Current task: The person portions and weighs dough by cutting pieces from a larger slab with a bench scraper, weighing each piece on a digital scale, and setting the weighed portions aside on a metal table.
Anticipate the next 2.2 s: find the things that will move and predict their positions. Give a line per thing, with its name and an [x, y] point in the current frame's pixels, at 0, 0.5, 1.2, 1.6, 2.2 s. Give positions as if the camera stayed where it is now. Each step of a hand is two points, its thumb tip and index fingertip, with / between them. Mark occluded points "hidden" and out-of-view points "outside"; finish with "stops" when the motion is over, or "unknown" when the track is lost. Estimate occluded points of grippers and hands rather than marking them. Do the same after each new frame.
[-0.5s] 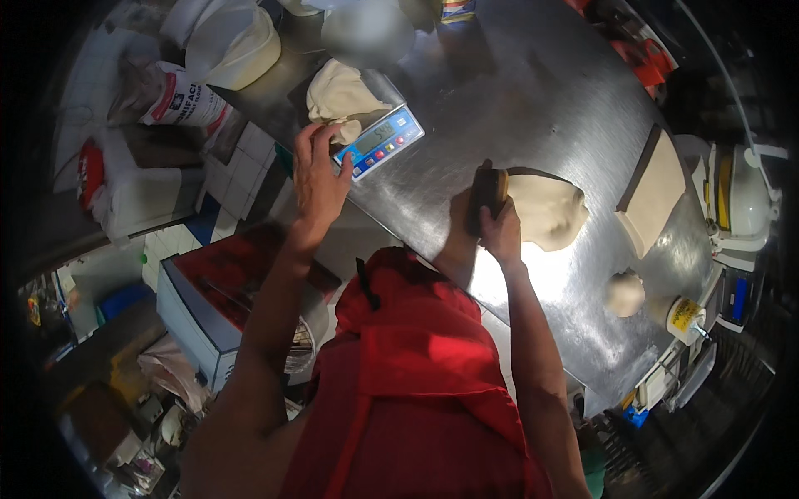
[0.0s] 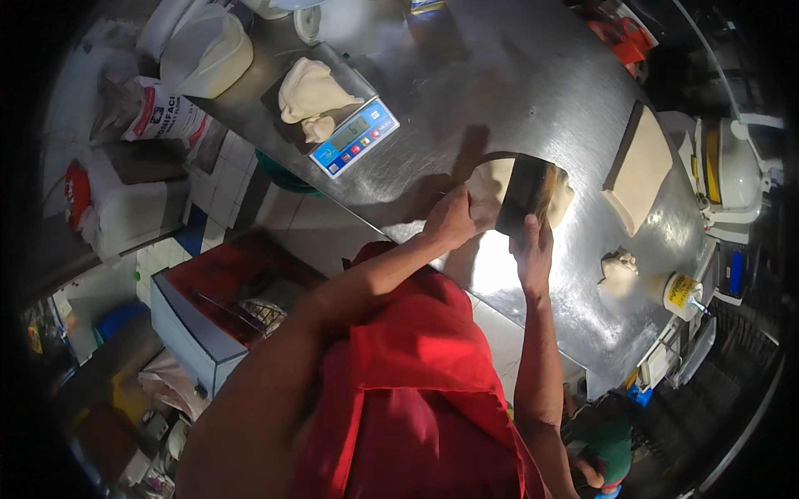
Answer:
bench scraper with wooden handle: [526, 196] [512, 198] [494, 204] [481, 192] [479, 192]
small piece of dough: hidden hidden [475, 200] [435, 179] [352, 63]
left hand: [485, 214]/[469, 200] [487, 222]/[476, 206] [470, 207]/[466, 202] [427, 181]/[422, 173] [342, 55]/[344, 42]
right hand: [528, 212]/[520, 218] [514, 217]/[526, 218] [499, 221]/[507, 213] [481, 211]/[492, 203] [482, 212]/[490, 198]

